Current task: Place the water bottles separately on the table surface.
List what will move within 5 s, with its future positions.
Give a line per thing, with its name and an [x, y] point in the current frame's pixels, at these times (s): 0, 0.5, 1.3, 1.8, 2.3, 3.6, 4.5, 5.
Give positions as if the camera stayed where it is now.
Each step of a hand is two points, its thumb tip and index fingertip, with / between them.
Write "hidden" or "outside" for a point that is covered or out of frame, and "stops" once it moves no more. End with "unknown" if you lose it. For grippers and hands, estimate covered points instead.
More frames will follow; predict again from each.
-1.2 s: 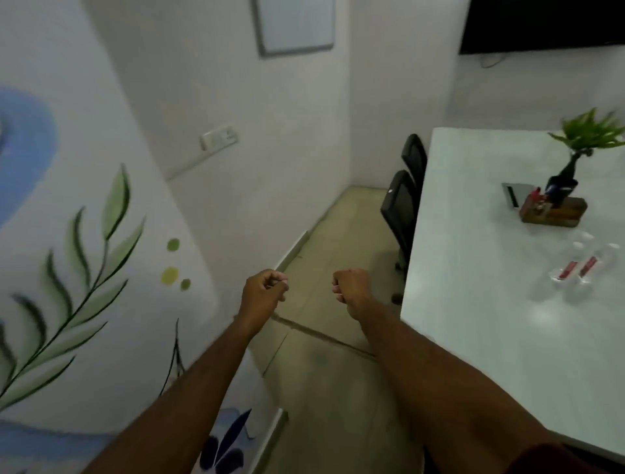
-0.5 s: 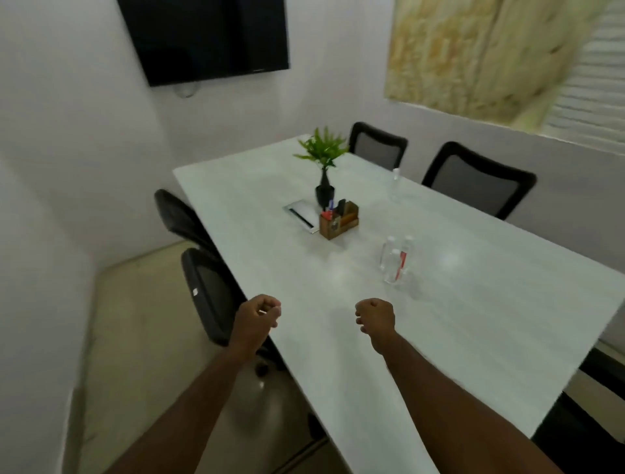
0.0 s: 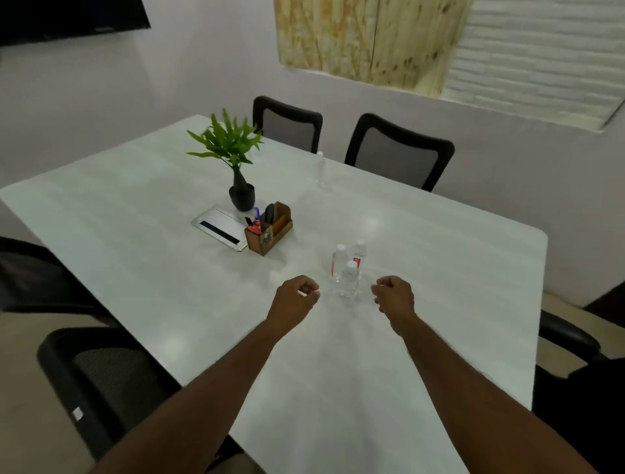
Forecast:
small clear water bottle with red label: [339, 263] [283, 273] [156, 295] [65, 283] [74, 234] [115, 231] [115, 231] hidden
small clear water bottle with red label: [349, 281] [350, 279] [218, 297] [140, 297] [142, 256] [178, 269] [199, 289] [199, 289]
left hand: [319, 290]/[319, 289] [339, 260]/[351, 245] [147, 286]/[140, 279] [45, 267]/[39, 265] [63, 222]/[60, 221] [137, 210]/[143, 205] [157, 250]/[162, 246] [174, 352]/[174, 354]
right hand: [373, 286]/[375, 282] [347, 273]/[348, 265] [200, 275]/[216, 283] [111, 271]/[127, 277] [121, 237]/[132, 240] [167, 247]/[174, 252] [177, 282]/[194, 295] [180, 442]/[177, 468]

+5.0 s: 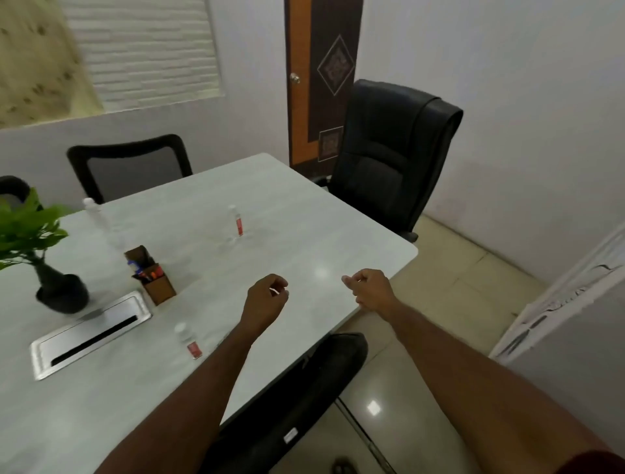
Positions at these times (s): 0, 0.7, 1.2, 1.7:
left hand: [288, 291]/[291, 288] [342, 225]/[343, 225] [273, 200]/[268, 196] [244, 213]/[240, 207]
right hand: [347, 277]/[356, 288] [391, 223]/[398, 230] [331, 197]/[335, 199] [325, 198]/[327, 199]

